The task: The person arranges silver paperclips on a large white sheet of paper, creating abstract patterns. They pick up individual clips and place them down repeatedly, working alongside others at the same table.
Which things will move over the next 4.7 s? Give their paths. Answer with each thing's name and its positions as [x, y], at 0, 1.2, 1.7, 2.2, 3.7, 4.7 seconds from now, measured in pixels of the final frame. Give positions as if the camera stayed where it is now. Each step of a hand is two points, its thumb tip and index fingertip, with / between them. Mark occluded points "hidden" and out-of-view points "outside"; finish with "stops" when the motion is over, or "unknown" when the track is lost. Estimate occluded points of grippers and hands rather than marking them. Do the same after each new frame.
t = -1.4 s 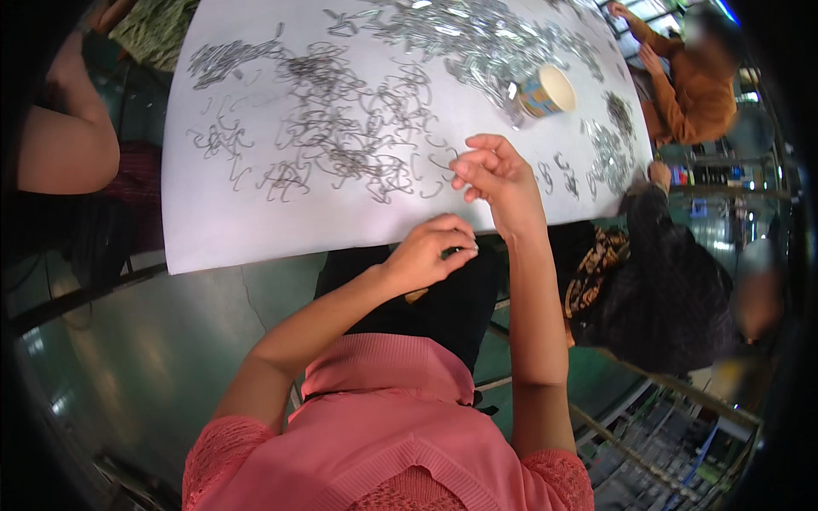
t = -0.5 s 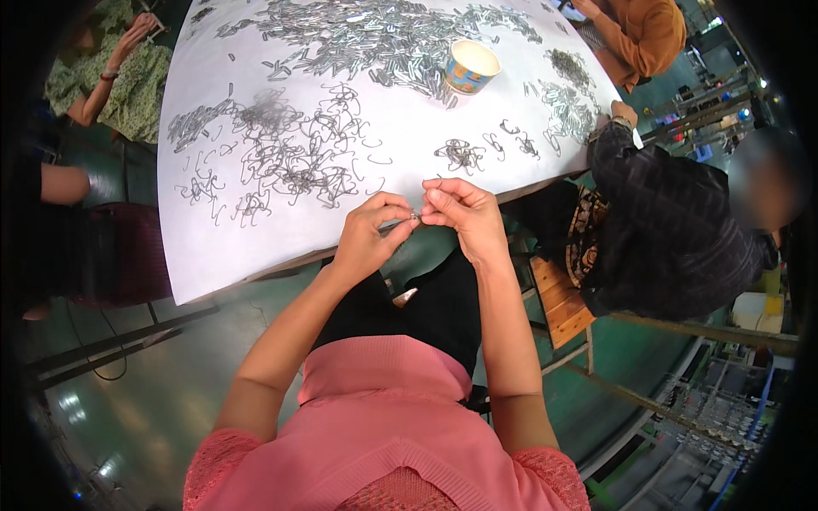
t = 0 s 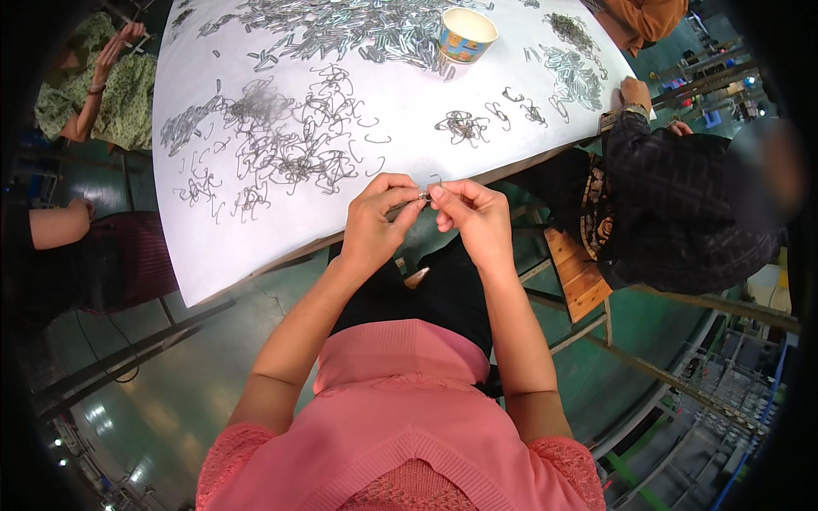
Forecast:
long chain of silver clips and hooks: [409, 204] [498, 184] [680, 262] hidden outside outside
curved wire hook: [435, 184] [505, 173] hidden hidden hidden hidden
left hand: [418, 206]/[419, 193] [476, 192]/[474, 178] [467, 157]/[470, 133] [478, 203]/[476, 201] [445, 190]/[451, 193] [447, 189]/[456, 194]
right hand: [434, 189]/[430, 191] [506, 178]/[503, 178] unknown

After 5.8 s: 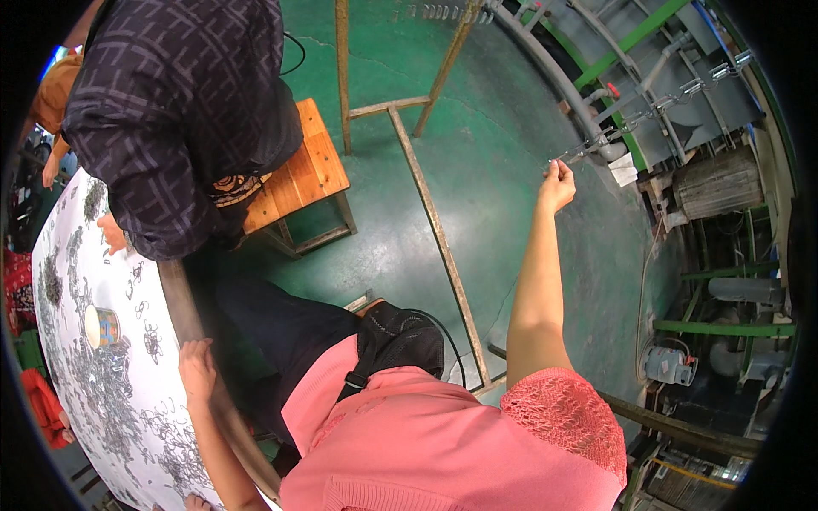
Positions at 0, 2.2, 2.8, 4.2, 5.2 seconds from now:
short chain of silver clips and hooks: hidden [192, 422] [198, 429] [214, 451] [211, 447]
left hand: [205, 352]/[207, 343] [209, 422]/[176, 416] [209, 439]/[196, 437] [220, 456]/[213, 453] [218, 448]/[210, 450]
right hand: [553, 160]/[557, 163] [193, 417]/[187, 417] [195, 424]/[198, 417] [182, 430]/[175, 434] [170, 418]/[165, 416]

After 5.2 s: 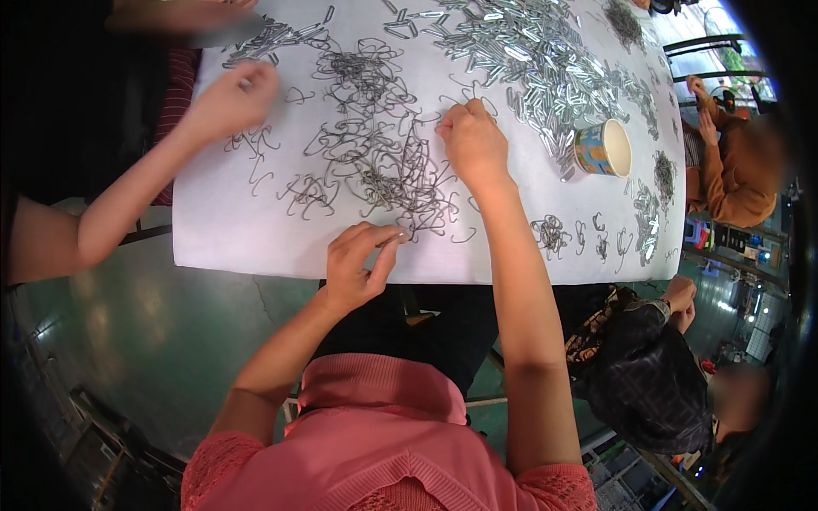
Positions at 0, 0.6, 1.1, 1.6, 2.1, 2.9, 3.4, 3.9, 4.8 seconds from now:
short chain of silver clips and hooks: [401, 235] [421, 227] [479, 243] [504, 250] [560, 278] [554, 313] [541, 323] [533, 297] [465, 215]
curved wire hook: hidden [456, 200] [505, 231] [527, 243] [571, 271] [565, 316] [550, 323] [543, 295] hidden
silver oval clip: hidden hidden hidden hidden hidden hidden hidden [547, 206] [467, 192]
left hand: [394, 242]/[399, 232] [413, 231]/[415, 220] [467, 251]/[474, 238] [487, 255]/[494, 243] [535, 146]/[536, 139] [557, 169]/[556, 158] [536, 179]/[534, 168] [539, 213]/[537, 201] [460, 203]/[462, 193]
right hand: [440, 129]/[448, 122] [468, 196]/[471, 189] [509, 242]/[523, 240] [528, 249]/[540, 252] [568, 282]/[577, 290] [558, 321]/[564, 332] [542, 329]/[550, 340] [534, 300]/[544, 311] [461, 224]/[477, 230]

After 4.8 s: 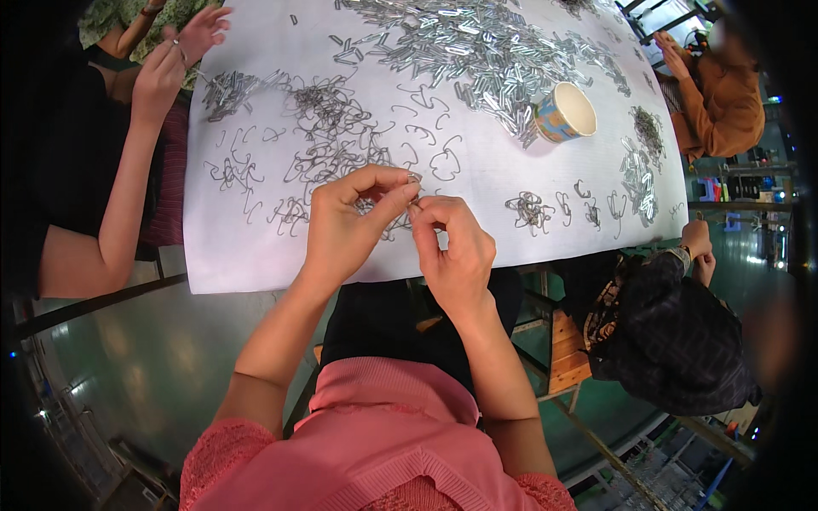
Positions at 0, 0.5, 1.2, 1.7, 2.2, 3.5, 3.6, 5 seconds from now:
short chain of silver clips and hooks: [415, 201] [403, 185] [359, 164] [351, 178] [416, 199] [543, 308] [546, 311] [495, 321]
curved wire hook: hidden hidden hidden [446, 115] [468, 168] [565, 312] [564, 318] hidden
left hand: [408, 191]/[409, 182] [396, 181]/[398, 172] [353, 174]/[355, 166] [348, 188]/[348, 179] [411, 212]/[414, 198] [509, 141]/[516, 115] [504, 155]/[511, 130] [495, 314]/[496, 303]
right hand: [416, 211]/[427, 212] [402, 202]/[413, 203] [454, 103]/[458, 103] [446, 106]/[452, 101] [471, 177]/[482, 163] [560, 318]/[576, 332] [556, 324]/[572, 337] [492, 330]/[504, 339]

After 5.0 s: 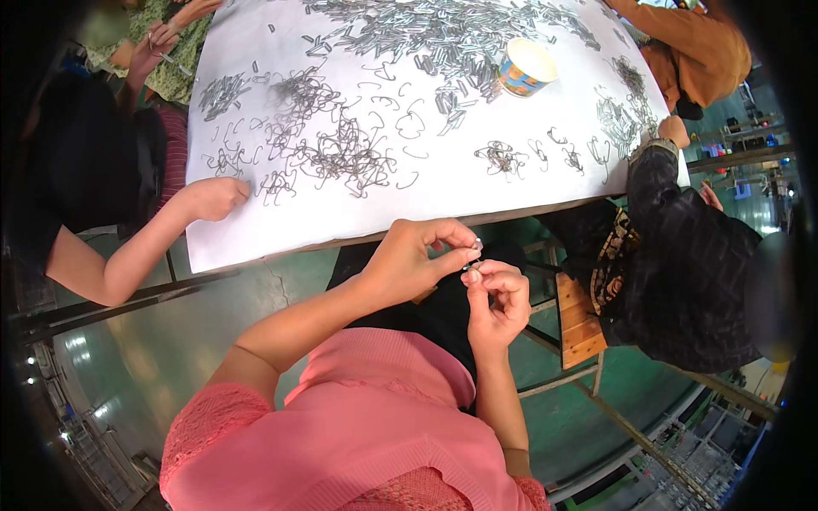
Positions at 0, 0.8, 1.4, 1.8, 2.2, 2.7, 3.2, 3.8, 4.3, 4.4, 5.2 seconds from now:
short chain of silver clips and hooks: [472, 263] [450, 253] [439, 257] [440, 259] [447, 262] [445, 246] [450, 255] [446, 242] [465, 245] [468, 249] [479, 257]
curved wire hook: hidden hidden hidden hidden hidden hidden [437, 129] [461, 166] [476, 243] [481, 240] hidden
left hand: [469, 254]/[470, 245] [438, 259]/[442, 250] [434, 265]/[435, 255] [437, 268]/[437, 259] [442, 272]/[443, 263] [437, 253]/[440, 245] [440, 259]/[444, 251] [440, 249]/[443, 241] [456, 252]/[457, 244] [458, 255]/[458, 247] [447, 134]/[439, 126]
right hand: [471, 275]/[484, 283] [471, 241]/[475, 236] [429, 108]/[429, 104] [431, 105]/[430, 101] [420, 105]/[424, 103] [461, 141]/[458, 142] [445, 131]/[449, 130] [457, 169]/[468, 158] [483, 244]/[503, 223] [484, 248]/[506, 229] [494, 265]/[518, 269]

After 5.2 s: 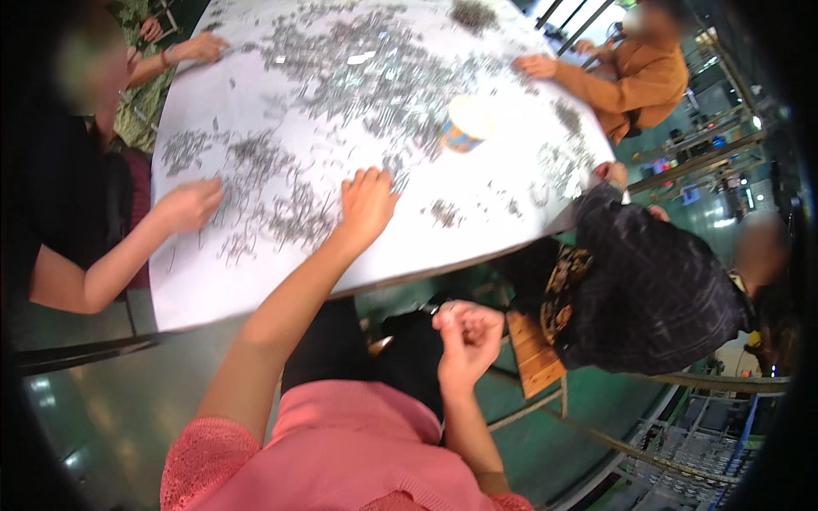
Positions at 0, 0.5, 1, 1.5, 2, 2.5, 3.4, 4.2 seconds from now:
short chain of silver clips and hooks: [431, 309] [419, 303] [416, 295] [421, 305] [399, 302] [402, 308] [400, 307] hidden
silver oval clip: hidden [400, 208] [417, 285] [419, 303] hidden hidden hidden hidden
left hand: [396, 194]/[389, 186] [393, 215]/[392, 208] [413, 294]/[413, 289] [412, 312]/[413, 303] [396, 309]/[396, 301] stops
right hand: [445, 315]/[468, 316] [427, 309]/[444, 309] [413, 308]/[427, 307] [432, 317]/[443, 310] [397, 224]/[413, 183] [359, 165]/[354, 159] [399, 153]/[403, 148] [343, 188]/[336, 184]

